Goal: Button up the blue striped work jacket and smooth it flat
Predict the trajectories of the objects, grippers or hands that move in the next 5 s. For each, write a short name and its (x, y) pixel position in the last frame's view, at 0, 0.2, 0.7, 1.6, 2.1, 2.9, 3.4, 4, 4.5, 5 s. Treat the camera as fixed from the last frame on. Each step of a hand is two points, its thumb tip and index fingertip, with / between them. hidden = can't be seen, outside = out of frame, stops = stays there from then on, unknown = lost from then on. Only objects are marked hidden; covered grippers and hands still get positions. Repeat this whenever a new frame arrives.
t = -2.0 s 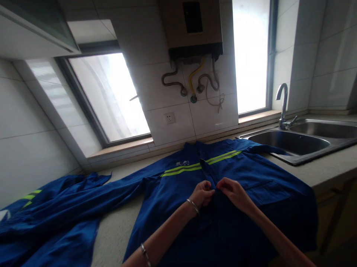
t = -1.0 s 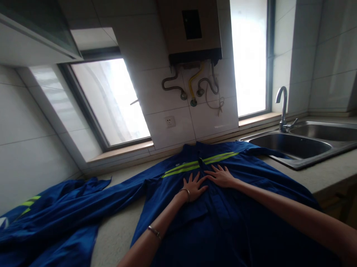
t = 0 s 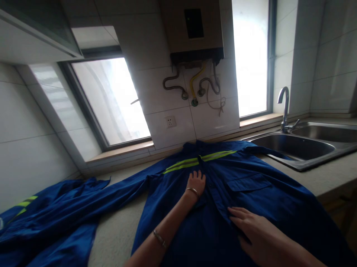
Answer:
blue work jacket with yellow stripes: (216, 197) (217, 197) (219, 196) (220, 194) (220, 191) (221, 191) (223, 191) stops
left hand: (204, 181)/(205, 175) (201, 185)/(203, 182) (231, 220)/(226, 220) (228, 206)/(230, 206) (227, 207)/(231, 204) (226, 207)/(225, 202) (232, 207)/(221, 196) (230, 208)/(220, 198) (231, 213)/(225, 202) (231, 213)/(223, 201)
right hand: (243, 240)/(226, 222) (249, 223)/(235, 211) (253, 212)/(240, 209) (242, 209)/(230, 205) (238, 210)/(225, 201) (229, 207)/(224, 201) (228, 208)/(227, 204) (235, 210)/(229, 210) (234, 212)/(228, 216) (235, 211)/(233, 211)

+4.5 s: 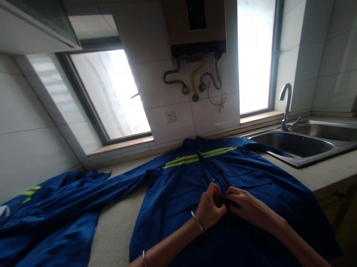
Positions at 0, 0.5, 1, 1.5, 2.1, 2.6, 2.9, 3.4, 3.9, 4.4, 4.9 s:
blue work jacket with yellow stripes: (221, 185) (221, 186) (220, 185) (219, 185) (221, 189) (221, 191) (222, 191) (222, 192) (223, 191) (224, 191) (223, 195)
left hand: (227, 205)/(222, 194) (227, 205)/(220, 193) (228, 203)/(225, 201) (226, 198)/(219, 202) (232, 213)/(226, 217) (261, 262)/(262, 244) (254, 242)/(249, 230) (229, 258)/(227, 254) (230, 253)/(230, 243) (222, 200)/(223, 195) (227, 188)/(220, 187)
right hand: (230, 204)/(224, 207) (231, 203)/(229, 203) (230, 200)/(228, 202) (232, 205)/(228, 200) (270, 236)/(263, 224) (273, 211)/(270, 206) (275, 214)/(272, 207) (262, 227)/(255, 214) (263, 223)/(257, 216) (248, 206)/(247, 205) (237, 204)/(230, 201)

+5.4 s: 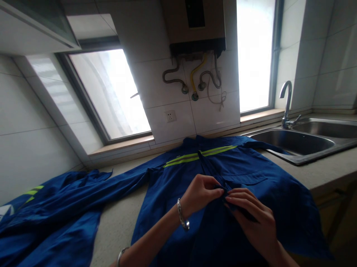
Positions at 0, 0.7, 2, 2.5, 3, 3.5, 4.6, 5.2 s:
blue work jacket with yellow stripes: (221, 199) (221, 202) (222, 186) (219, 186) (221, 190) (220, 190) (221, 185) (224, 186)
left hand: (228, 192)/(225, 193) (231, 196)/(226, 196) (224, 216)/(232, 209) (225, 214)/(231, 214) (239, 236)/(247, 248) (224, 217)/(230, 217) (229, 212)/(223, 211) (225, 202)/(228, 193)
right hand: (233, 207)/(226, 203) (234, 209)/(229, 207) (238, 214)/(230, 215) (239, 207)/(233, 208) (250, 215)/(236, 215) (247, 215)/(240, 214) (243, 200)/(234, 199) (240, 195)/(233, 193)

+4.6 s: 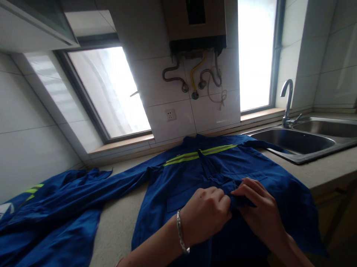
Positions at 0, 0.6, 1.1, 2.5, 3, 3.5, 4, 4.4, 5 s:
blue work jacket with yellow stripes: (221, 184) (225, 184) (224, 186) (223, 186) (224, 187) (223, 186) (224, 189) stops
left hand: (229, 210)/(224, 210) (225, 200)/(228, 192) (222, 195)/(225, 193) (220, 199)/(224, 203) (221, 201)/(225, 205) (225, 202)/(223, 207) (218, 190)/(216, 190) (225, 201)/(220, 198) (224, 207)/(222, 209)
right hand: (244, 199)/(235, 197) (241, 193)/(234, 191) (233, 198)/(228, 187) (235, 199)/(227, 195) (236, 199)/(231, 199) (234, 201)/(230, 200) (231, 193)/(226, 189) (235, 200)/(228, 199) (232, 213)/(227, 209)

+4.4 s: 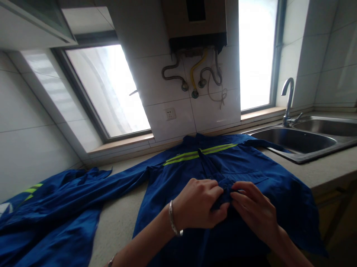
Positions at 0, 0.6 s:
left hand: (226, 201)/(221, 198) (225, 207)/(223, 209)
right hand: (236, 200)/(229, 199) (233, 213)/(228, 209)

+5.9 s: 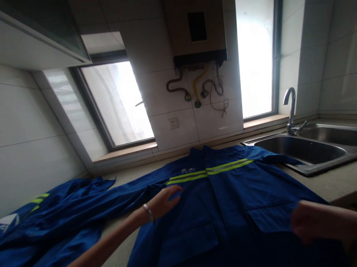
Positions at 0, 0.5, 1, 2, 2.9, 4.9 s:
blue work jacket with yellow stripes: (219, 206) (213, 201) (211, 200) (211, 198) (214, 202) (218, 211)
left hand: (181, 200)/(182, 194) (181, 178)/(178, 173) stops

